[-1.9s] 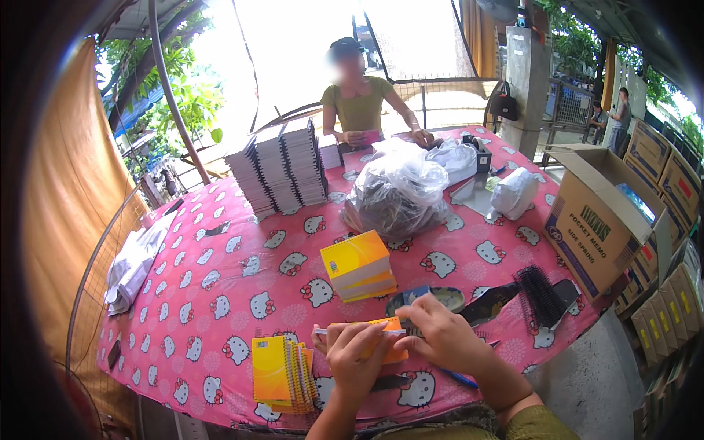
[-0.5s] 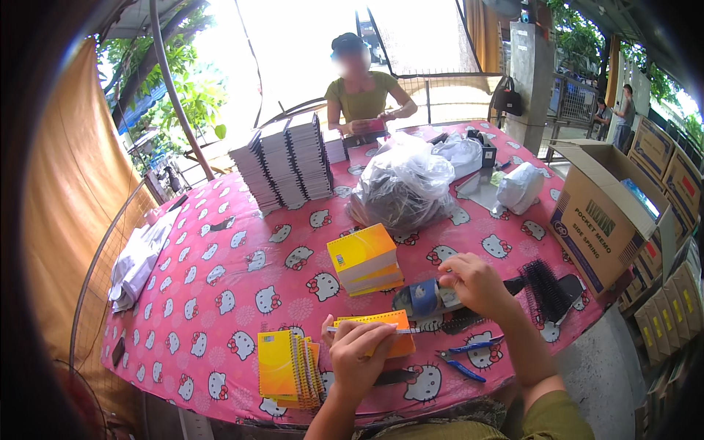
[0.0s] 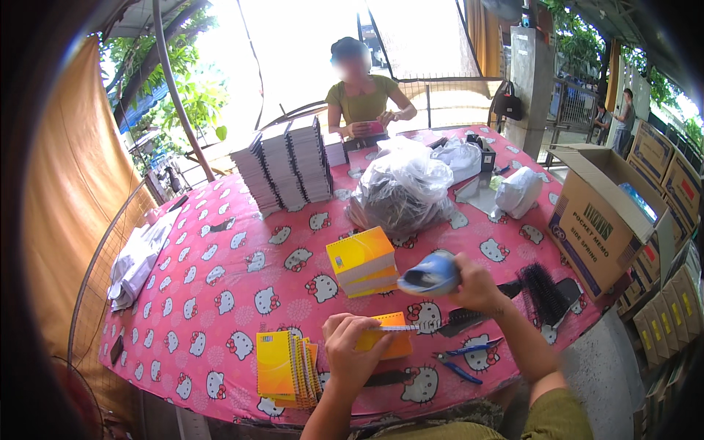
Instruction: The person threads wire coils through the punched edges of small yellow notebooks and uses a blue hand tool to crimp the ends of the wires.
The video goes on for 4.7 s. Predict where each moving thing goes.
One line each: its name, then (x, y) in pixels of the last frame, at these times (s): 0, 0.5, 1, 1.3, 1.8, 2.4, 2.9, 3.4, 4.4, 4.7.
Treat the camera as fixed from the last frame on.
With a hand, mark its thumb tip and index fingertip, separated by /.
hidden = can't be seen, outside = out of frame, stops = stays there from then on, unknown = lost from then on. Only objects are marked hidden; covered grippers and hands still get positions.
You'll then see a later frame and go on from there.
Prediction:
blue slide sandal: (431, 276) (420, 287) (406, 277) (393, 291) (448, 295) stops
blue-handled pliers: (458, 359) (458, 359) (458, 359) (458, 359) (458, 359) (407, 368) (405, 368) (470, 355) stops
yellow pocket notebook: (374, 332) (385, 326) (388, 325) (389, 326) (354, 304) (370, 325) (338, 336) (277, 363) stops
black wire coil: (418, 327) (407, 325) (397, 323) (393, 321) (358, 308) (386, 326) (326, 318) (257, 359) hidden hidden
black wire coil: hidden hidden hidden hidden hidden hidden hidden hidden (494, 288) (430, 318)
left hand: (388, 335)/(375, 325) (386, 334)/(373, 320) (360, 330)/(345, 311) (355, 328)/(346, 312) (355, 341)/(339, 342) (385, 356)/(377, 349) (308, 357)/(306, 362) (255, 376)/(249, 375) (382, 312)/(380, 309) (376, 329)/(378, 327)
right hand: (440, 288)/(447, 271) (431, 298)/(428, 275) (411, 292)/(404, 273) (406, 300)/(397, 277) (457, 351)/(467, 320) (413, 383)/(412, 355) (417, 380)/(413, 354) (494, 328)/(507, 313) (491, 291)/(495, 278) (433, 323)/(431, 306)

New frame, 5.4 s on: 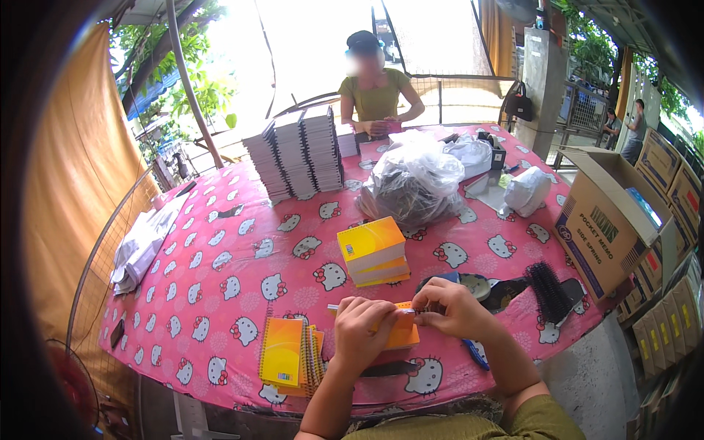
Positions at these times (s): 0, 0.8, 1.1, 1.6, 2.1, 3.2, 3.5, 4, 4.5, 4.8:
blue slide sandal: (460, 286) (460, 286) (460, 286) (460, 286) (450, 260) (419, 281) (400, 278) (444, 295) stops
yellow pocket notebook: (374, 313) (378, 313) (378, 312) (382, 315) (392, 317) (399, 313) (403, 317) (406, 313) (399, 341) (398, 346)
black wire coil: (429, 312) (421, 308) (408, 309) (417, 316) (424, 315) (414, 311) (407, 311) (413, 306) (405, 333) (404, 341)
left hand: (399, 312)/(391, 309) (393, 314)/(385, 301) (391, 315)/(387, 301) (391, 317)/(391, 295) (400, 319)/(392, 303) (381, 312)/(366, 293) (370, 313)/(364, 295) (374, 320)/(369, 309) (398, 345)/(394, 333) (396, 348)/(394, 339)
right hand: (415, 316)/(415, 308) (408, 315)/(412, 299) (405, 311)/(409, 305) (421, 302)/(425, 293) (462, 283)/(464, 271) (426, 295)/(416, 275) (424, 289)/(413, 262) (462, 297)/(473, 272) (405, 347)/(411, 324) (402, 350)/(409, 336)

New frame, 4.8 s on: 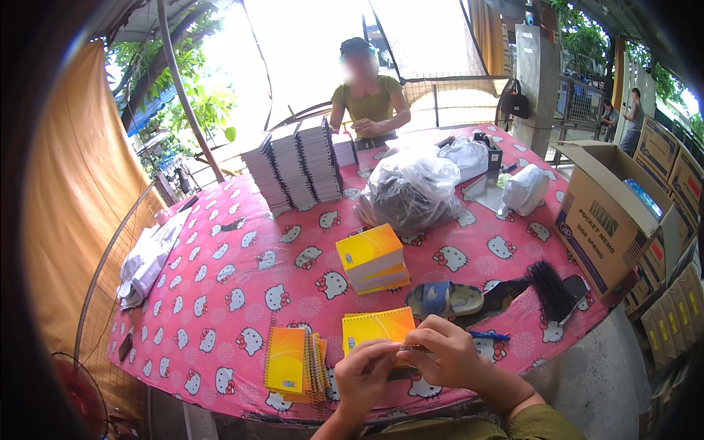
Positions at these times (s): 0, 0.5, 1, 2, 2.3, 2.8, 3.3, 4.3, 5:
yellow pocket notebook: (396, 351) (394, 357) (393, 358) (289, 364) (296, 363) (305, 365) hidden hidden hidden
stack of yellow spiral notebooks: (298, 366) (298, 366) (298, 366) (298, 366) (298, 366) (302, 368) (422, 400) (471, 391) (473, 392)
left hand: (395, 354)/(393, 344) (389, 358)/(384, 357) (385, 361)/(380, 362) (298, 331)/(296, 322) (268, 339)/(268, 345) (299, 363)/(306, 354) (416, 436)/(393, 362) (455, 415)/(480, 340) (447, 417)/(488, 360)
right hand: (400, 355)/(406, 341) (402, 358)/(403, 349) (403, 360)/(400, 349) (420, 338)/(422, 327) (331, 398)/(341, 374) (298, 381)/(319, 364) (420, 437)/(457, 368) (439, 410)/(477, 358) (445, 406)/(478, 357)

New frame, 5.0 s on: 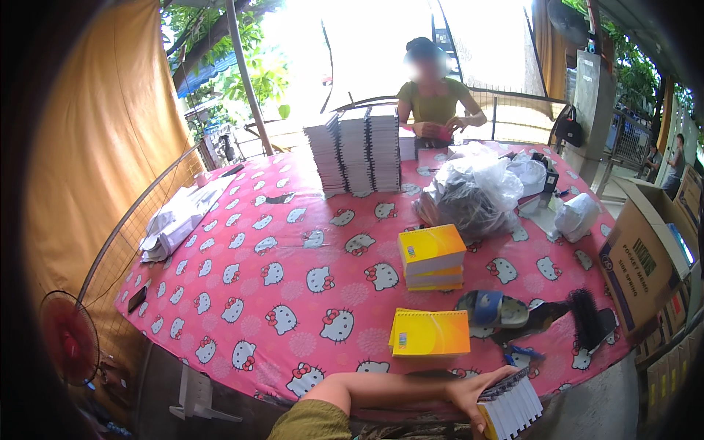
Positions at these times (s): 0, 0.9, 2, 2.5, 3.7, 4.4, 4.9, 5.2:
stack of yellow spiral notebooks: (509, 405) (499, 398) (305, 344) stops
black wire coil: hidden hidden hidden (566, 298) (483, 329) (482, 330) (473, 332) (465, 337)
left hand: (476, 428)/(523, 377) (481, 436)/(490, 361) (323, 324)/(286, 286) (439, 315)/(438, 310) (458, 334)/(452, 325) (450, 338)/(445, 328) (451, 337)/(450, 329) (454, 341)/(453, 333)
right hand: (478, 416)/(517, 372) (462, 439)/(486, 385) (568, 310)/(577, 304) (565, 298)/(564, 290) (483, 331)/(482, 321) (475, 331)/(479, 324) (470, 334)/(478, 327) (472, 338)/(472, 332)

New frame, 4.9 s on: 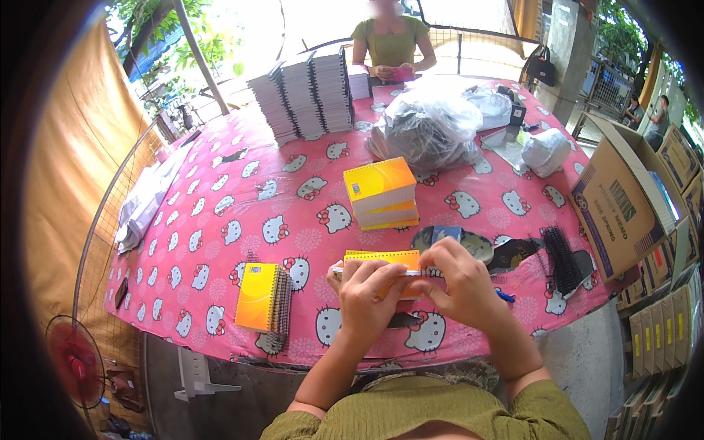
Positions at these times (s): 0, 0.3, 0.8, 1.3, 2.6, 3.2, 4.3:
blue-handled pliers: (503, 296) (503, 296) (503, 296) (503, 296) (503, 296) (441, 320) (461, 314)
yellow pocket notebook: (381, 275) (382, 279) (384, 269) (389, 276) (400, 257) (383, 268) (254, 297)
black wire coil: (425, 273) (418, 278) (429, 269) (428, 277) (412, 256) (400, 270) (240, 289)
left hand: (404, 279)/(400, 270) (407, 283)/(404, 275) (409, 277)/(399, 264) (407, 281)/(392, 265) (368, 270)/(359, 258) (397, 302)/(388, 297) (234, 312)/(231, 312)
right hand: (421, 275)/(429, 267) (426, 279)/(425, 272) (471, 271)/(477, 245) (449, 252)/(445, 224) (468, 253)/(474, 228) (443, 338)/(447, 307) (473, 302)/(492, 276)

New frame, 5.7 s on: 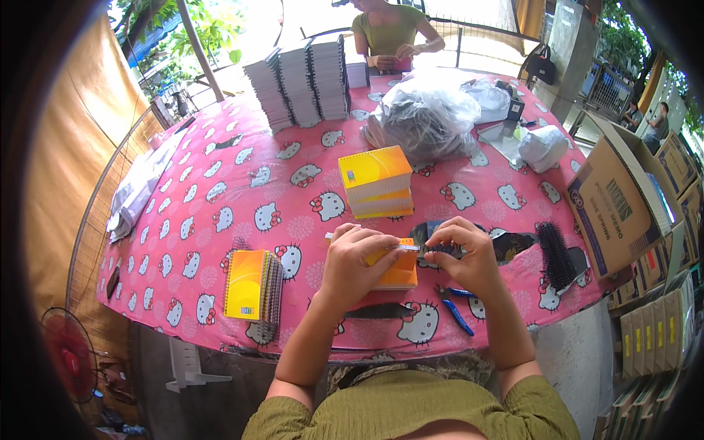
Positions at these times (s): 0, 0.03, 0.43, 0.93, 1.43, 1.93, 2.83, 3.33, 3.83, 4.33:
blue slide sandal: (442, 235) (442, 235) (442, 235) (442, 235) (446, 225) (435, 224) (424, 215) (463, 236) stops
blue-handled pliers: (454, 302) (454, 302) (454, 302) (454, 302) (454, 302) (454, 302) (454, 302) (454, 302) (421, 309) (425, 311)
yellow pocket notebook: (376, 249) (376, 248) (377, 256) (375, 261) (383, 259) (395, 261) (388, 268) (362, 241) (378, 255) (359, 259)
black wire coil: (433, 250) (433, 249) (419, 253) (428, 260) (427, 258) (416, 253) (398, 259) (374, 235) (398, 256) (367, 257)
left hand: (399, 251)/(395, 243) (399, 252)/(395, 244) (394, 258)/(390, 245) (395, 265)/(387, 247) (407, 261)/(393, 246) (412, 257)/(399, 234) (349, 240)/(357, 229) (357, 264)/(339, 254) (387, 294)/(385, 284) (331, 280)/(327, 270)
right hand: (428, 253)/(431, 239) (427, 254)/(430, 240) (418, 255)/(420, 243) (460, 226)/(465, 210) (466, 246)/(470, 224) (447, 240)/(446, 223) (417, 235)/(413, 216) (471, 278)/(489, 250) (425, 325)/(429, 292) (429, 321)/(422, 302)

